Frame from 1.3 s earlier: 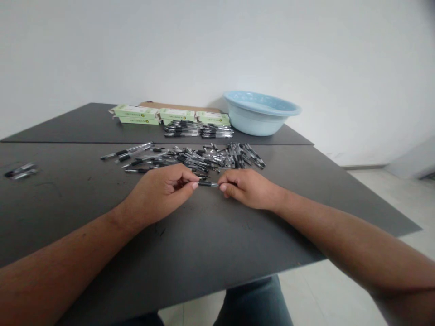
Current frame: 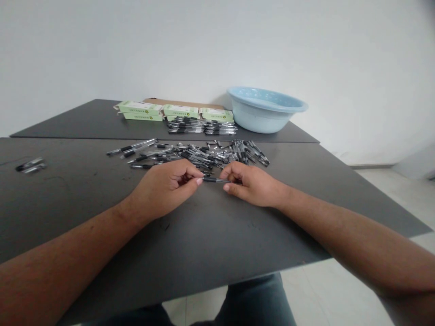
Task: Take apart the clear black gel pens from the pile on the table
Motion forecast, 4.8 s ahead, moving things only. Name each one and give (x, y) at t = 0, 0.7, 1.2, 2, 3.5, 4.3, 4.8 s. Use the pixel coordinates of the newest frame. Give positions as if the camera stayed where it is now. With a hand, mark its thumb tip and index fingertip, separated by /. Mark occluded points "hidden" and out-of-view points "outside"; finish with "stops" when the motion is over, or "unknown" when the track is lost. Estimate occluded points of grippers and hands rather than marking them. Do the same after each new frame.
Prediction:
clear black gel pen: (213, 180) (214, 181) (213, 180) (244, 145) (224, 175) stops
left hand: (199, 182)/(199, 181) (200, 182)/(199, 181) (201, 181)/(200, 181) (201, 182)/(202, 162) (204, 184)/(204, 177) (205, 177)/(208, 171) (205, 177)/(208, 173)
right hand: (226, 186)/(223, 181) (226, 186)/(225, 188) (226, 185)/(223, 183) (246, 155)/(244, 155) (226, 184)/(227, 179) (232, 178)/(224, 175) (232, 180)/(223, 177)

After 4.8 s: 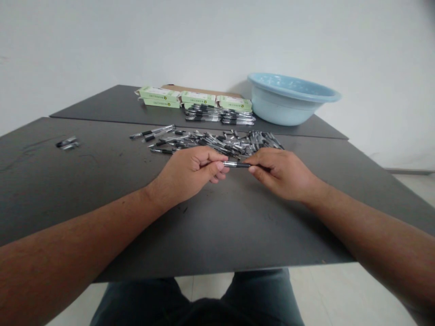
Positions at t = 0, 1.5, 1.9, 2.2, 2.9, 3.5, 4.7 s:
clear black gel pen: (241, 165) (245, 157) (243, 115) (212, 106) hidden hidden hidden
left hand: (225, 165)/(227, 161) (221, 165)/(222, 155) (219, 171)/(225, 166) (219, 172)/(226, 168) (221, 173)/(228, 172) (225, 184)/(230, 186) (222, 182)/(225, 183)
right hand: (252, 170)/(242, 167) (258, 161)/(255, 160) (248, 120)/(247, 119) (218, 110)/(217, 108) unknown

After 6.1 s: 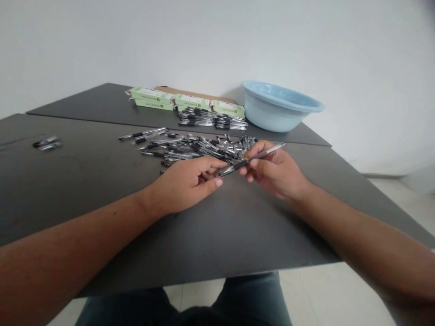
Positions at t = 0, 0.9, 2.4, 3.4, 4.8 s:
clear black gel pen: (251, 159) (236, 179) (228, 176) stops
left hand: (219, 181)/(225, 168) (215, 179)/(213, 185) (215, 177)/(217, 175) stops
right hand: (249, 162)/(251, 157) (243, 184)/(235, 185) (240, 180)/(238, 178) (236, 182)/(235, 180) (236, 182)/(234, 183)

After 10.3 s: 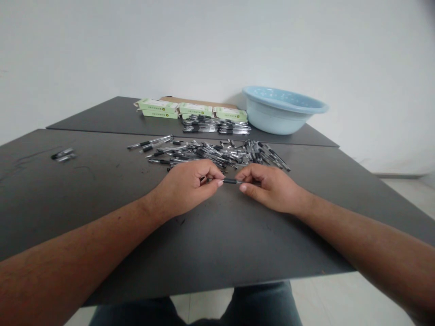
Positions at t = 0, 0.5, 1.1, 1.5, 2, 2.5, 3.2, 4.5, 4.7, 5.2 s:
clear black gel pen: (232, 181) (231, 182) (232, 182) (232, 182) (231, 183) (233, 181) (238, 182) (234, 193) (234, 194) (231, 195)
left hand: (219, 182)/(219, 181) (219, 182)/(220, 181) (219, 183)/(221, 181) (218, 182)/(220, 181) (219, 183)/(221, 181) (218, 182)/(220, 178) (224, 190)/(223, 168) (235, 227)/(235, 166) (235, 227)/(236, 167) (238, 216)/(238, 167)
right hand: (242, 187)/(240, 185) (242, 187)/(240, 190) (240, 188)/(241, 191) (241, 188)/(240, 188) (241, 189)/(241, 191) (242, 186)/(242, 188) (245, 187)/(245, 191) (238, 198)/(235, 197) (237, 199)/(234, 198) (235, 201)/(231, 199)

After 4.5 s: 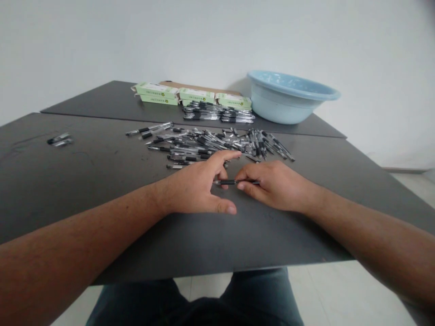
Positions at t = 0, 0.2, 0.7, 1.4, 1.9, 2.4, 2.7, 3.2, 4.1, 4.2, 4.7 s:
clear black gel pen: (237, 182) (236, 183) (233, 184) (230, 187) (228, 186) (239, 172) (240, 167) (263, 139) (234, 111) (232, 109) hidden
left hand: (237, 215)/(238, 154) (237, 215)/(239, 155) (240, 204)/(241, 155) (214, 146)/(234, 148) (213, 143)/(236, 148) (226, 167)/(230, 158) (224, 168)/(227, 167) (220, 165)/(222, 156) (220, 174)/(227, 165) stops
right hand: (241, 187)/(237, 186) (240, 188)/(236, 187) (237, 190)/(233, 188) (233, 191)/(231, 192) (231, 191)/(229, 192) (243, 178)/(239, 177) (247, 173)/(246, 171) (264, 145)/(261, 144) (237, 113)/(238, 109) (240, 110)/(239, 108) (286, 127)/(282, 124)

